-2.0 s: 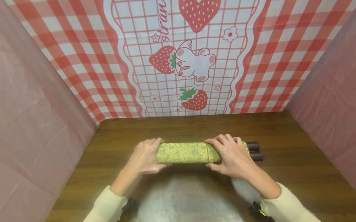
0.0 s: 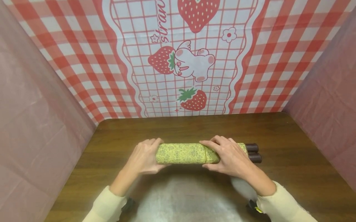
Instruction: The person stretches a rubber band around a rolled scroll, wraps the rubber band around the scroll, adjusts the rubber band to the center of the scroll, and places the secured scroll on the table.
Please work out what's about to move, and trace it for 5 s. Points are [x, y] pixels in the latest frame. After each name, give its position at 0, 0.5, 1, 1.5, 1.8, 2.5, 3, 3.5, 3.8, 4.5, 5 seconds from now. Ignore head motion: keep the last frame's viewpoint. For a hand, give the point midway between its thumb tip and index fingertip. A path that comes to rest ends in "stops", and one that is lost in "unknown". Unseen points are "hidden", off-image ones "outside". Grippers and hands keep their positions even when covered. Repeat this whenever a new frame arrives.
thin rubber band: [205, 154] [203, 154] [204, 154] [204, 152] [203, 152] [201, 152] [202, 153] [202, 152] [201, 152] [199, 152] [197, 153]
right hand: [205, 154] [205, 152] [206, 155] [205, 152] [206, 153] [203, 152] [206, 152] [202, 152] [199, 152] [198, 150] [210, 152]

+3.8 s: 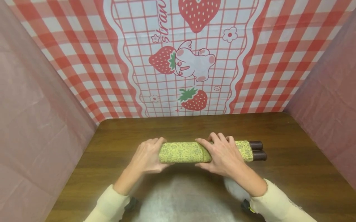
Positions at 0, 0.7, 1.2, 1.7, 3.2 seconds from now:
yellow-green patterned rolled scroll: [201, 152] [199, 152] [197, 153] [196, 149] [194, 141]
thin rubber band: [201, 152] [200, 152] [197, 153] [197, 149] [197, 141]
left hand: [172, 153] [172, 154] [170, 154] [173, 151] [177, 141]
right hand: [199, 152] [198, 150] [211, 151] [210, 148] [207, 140]

